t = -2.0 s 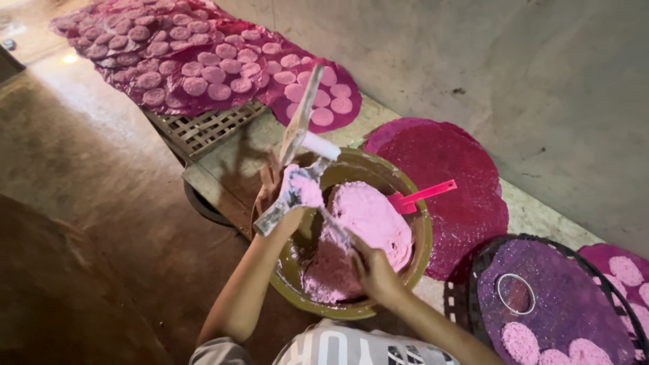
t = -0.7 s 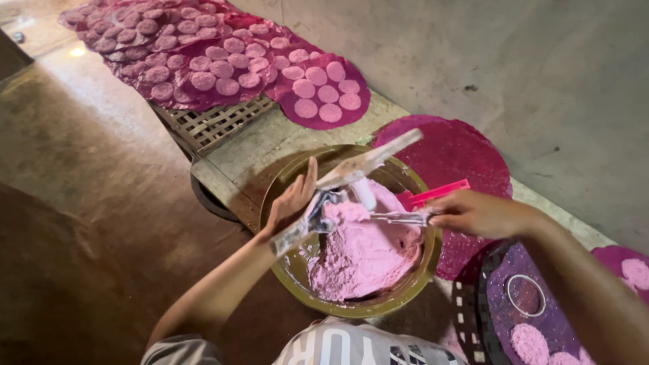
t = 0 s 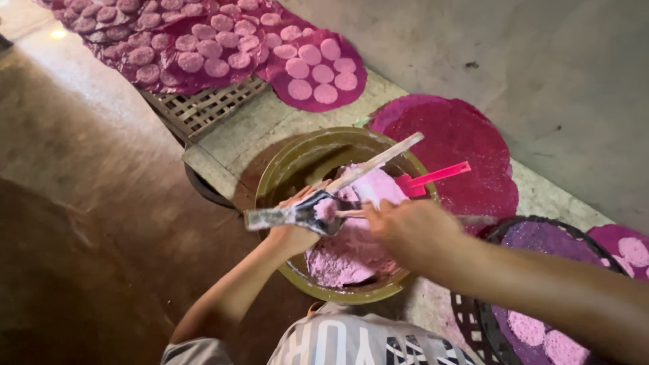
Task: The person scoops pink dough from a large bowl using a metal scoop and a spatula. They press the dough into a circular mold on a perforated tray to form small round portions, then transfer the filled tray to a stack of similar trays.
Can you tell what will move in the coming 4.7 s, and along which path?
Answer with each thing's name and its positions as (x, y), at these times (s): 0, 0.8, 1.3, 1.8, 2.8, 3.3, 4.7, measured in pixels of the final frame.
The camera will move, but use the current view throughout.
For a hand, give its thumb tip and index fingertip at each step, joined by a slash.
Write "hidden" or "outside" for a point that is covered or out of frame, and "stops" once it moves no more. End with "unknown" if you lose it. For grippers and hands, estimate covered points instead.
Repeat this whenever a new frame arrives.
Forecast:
metal dough press: (320, 206) (292, 184) (298, 167) (318, 189) (307, 173) (292, 163) (449, 283)
thin scooping stick: (390, 216) (349, 204) (349, 199) (365, 212) (370, 190) (369, 202) hidden
left hand: (330, 215)/(330, 189) (310, 193)/(300, 163) (311, 197)/(305, 176) (304, 191)/(314, 150) (323, 212)/(323, 191) (307, 181)/(309, 180) (409, 310)/(423, 287)
right hand: (394, 229)/(373, 207) (374, 241)/(359, 216) (365, 235)/(360, 210) (414, 224)/(389, 210) (386, 210)/(380, 187) (386, 225)/(376, 195) (552, 275)/(501, 213)

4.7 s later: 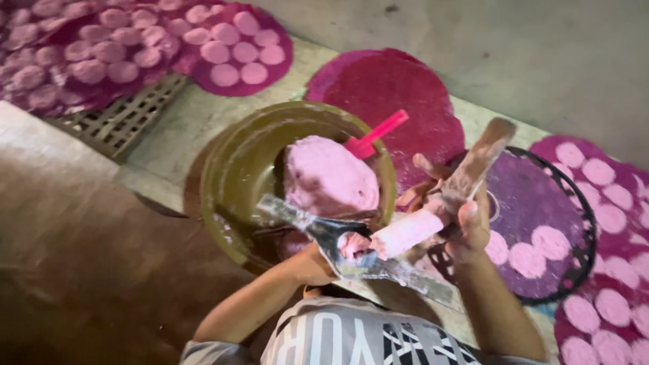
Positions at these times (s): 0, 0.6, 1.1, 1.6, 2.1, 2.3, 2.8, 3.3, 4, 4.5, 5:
metal dough press: (390, 238) (505, 279) (594, 239) (645, 264) outside outside (546, 236) (530, 184) (524, 180) (529, 185) (527, 178)
white ring mold: (489, 206) (489, 206) (489, 200) (415, 134) (485, 207) (485, 209) (492, 209) stops
left hand: (365, 274)/(373, 248) (515, 305)/(512, 289) (525, 210)/(525, 187) (444, 145)/(449, 147) (498, 223)/(501, 217) (494, 227)/(494, 224) (501, 160)/(542, 151) (461, 129)/(472, 134) (466, 123)/(476, 132) (469, 132)/(480, 137) (476, 120)/(490, 125)
right hand: (468, 207)/(422, 159) (536, 300)/(546, 259) (628, 315)/(596, 277) (628, 318)/(613, 291) outside/(621, 273) outside/(611, 268) (573, 261)/(537, 281) (568, 197)/(549, 226) (558, 197)/(549, 209) (560, 200)/(554, 223) (555, 200)/(546, 200)

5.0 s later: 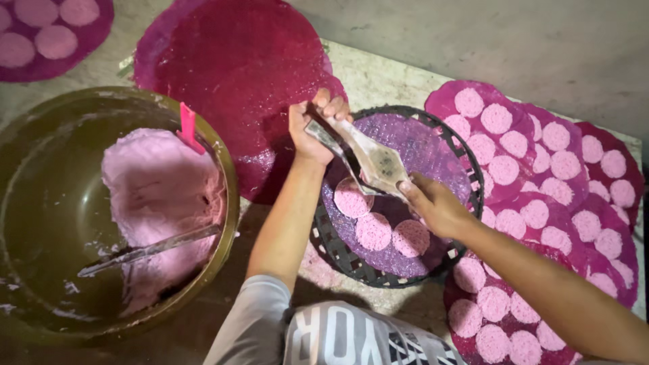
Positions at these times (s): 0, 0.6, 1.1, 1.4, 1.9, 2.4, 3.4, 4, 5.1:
metal dough press: (375, 164) (427, 176) (458, 210) (477, 221) (490, 225) (499, 229) (445, 211) (430, 191) (428, 180)
white ring mold: (354, 197) (354, 197) (362, 197) (365, 198) (369, 199) (371, 200) hidden hidden (406, 201)
left hand: (305, 100)/(321, 106) (330, 200)/(343, 185) (349, 223)/(366, 219) (354, 221)/(361, 218) (359, 204)/(367, 201) (365, 224)/(376, 169) (393, 129)/(417, 142) (376, 135)/(381, 149) (383, 113)/(385, 130)
right hand: (406, 185)/(407, 178) (446, 214)/(422, 201) (471, 257)/(438, 222) (490, 270)/(454, 235) (500, 276)/(458, 246) (506, 278)/(462, 251) (476, 219)/(461, 253) (459, 202)/(463, 232) (460, 189)/(457, 211)

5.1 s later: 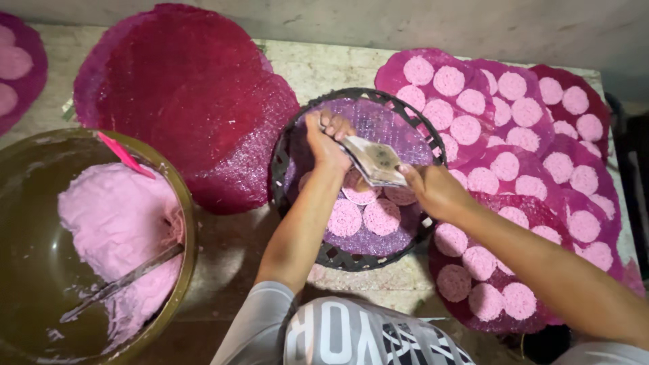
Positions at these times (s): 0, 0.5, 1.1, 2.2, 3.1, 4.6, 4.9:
metal dough press: (373, 162) (386, 154) (442, 164) (474, 191) (362, 280) (20, 358) (18, 362)
white ring mold: (360, 189) (360, 189) (365, 183) (362, 187) (325, 142) stops
left hand: (316, 106)/(322, 123) (336, 138)/(347, 152) (366, 213)/(385, 195) (364, 211)/(368, 156) (361, 354)/(406, 302) outside outside
right hand: (403, 165)/(409, 186) (419, 167)/(418, 187) (462, 196)/(431, 205) (485, 228)/(447, 224) (402, 313)/(414, 276) outside outside

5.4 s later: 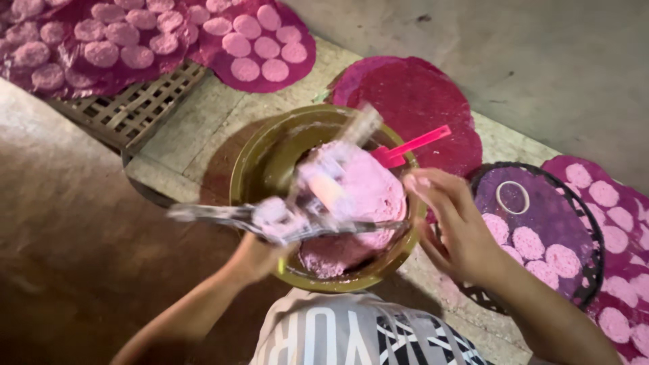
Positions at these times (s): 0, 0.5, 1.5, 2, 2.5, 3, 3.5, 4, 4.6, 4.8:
metal dough press: (294, 211) (252, 192) (261, 184) (314, 192) (306, 195) (290, 189) (285, 190) (284, 193) (286, 189) (296, 183)
thin scooping stick: hidden (321, 231) (369, 254) (377, 187) (382, 207) (400, 197) (396, 205) (395, 204) (385, 179) (374, 189)
left hand: (299, 239)/(301, 224) (272, 200)/(254, 184) (281, 188)/(262, 165) (324, 207)/(322, 177) (317, 217)/(310, 183) (308, 202)/(304, 198) (310, 209)/(310, 195) (305, 200)/(303, 171) (291, 187)/(275, 146) (304, 186)/(297, 156)
right hand: (423, 222)/(416, 189) (353, 240)/(351, 227) (387, 257)/(366, 247) (396, 195)/(367, 185) (386, 226)/(368, 203) (441, 219)/(407, 192) (430, 216)/(393, 191) (432, 221)/(399, 193) (437, 202)/(402, 175) (375, 200)/(351, 178)

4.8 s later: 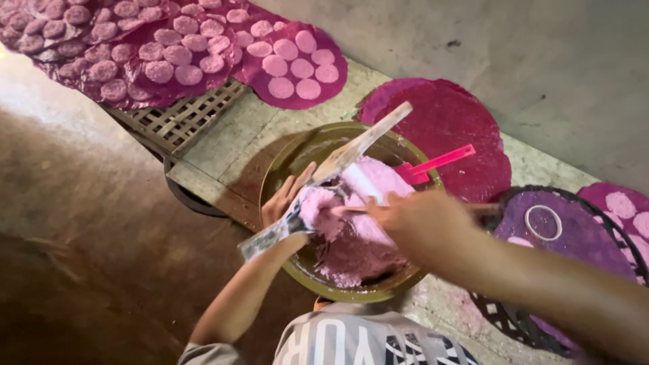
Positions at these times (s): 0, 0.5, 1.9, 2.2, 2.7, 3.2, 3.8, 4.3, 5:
metal dough press: (314, 201) (281, 184) (297, 172) (466, 260) (562, 334) (619, 311) outside outside outside
thin scooping stick: (390, 209) (332, 174) (381, 249) (392, 250) (411, 253) stops
white ring mold: (542, 222) (542, 222) (542, 222) (542, 222) (542, 222) (542, 222) (542, 222) (546, 265) (616, 270)
black perforated tray with purple mat: (563, 267) (563, 267) (563, 267) (563, 267) (563, 267) (584, 276) (577, 266) (589, 272) (589, 272)
left hand: (322, 204)/(316, 175) (297, 181)/(291, 173) (307, 204)/(305, 185) (421, 291)/(435, 268) (540, 305)/(551, 313) (595, 299)/(626, 275) (529, 268)/(520, 243) (553, 289)/(561, 280) (606, 223)/(624, 221)
right hand: (390, 220)/(368, 198) (365, 204)/(357, 191) (412, 256)/(395, 228) (570, 235)/(535, 189) (613, 358)/(634, 351) outside/(618, 353) outside outside outside/(631, 329)

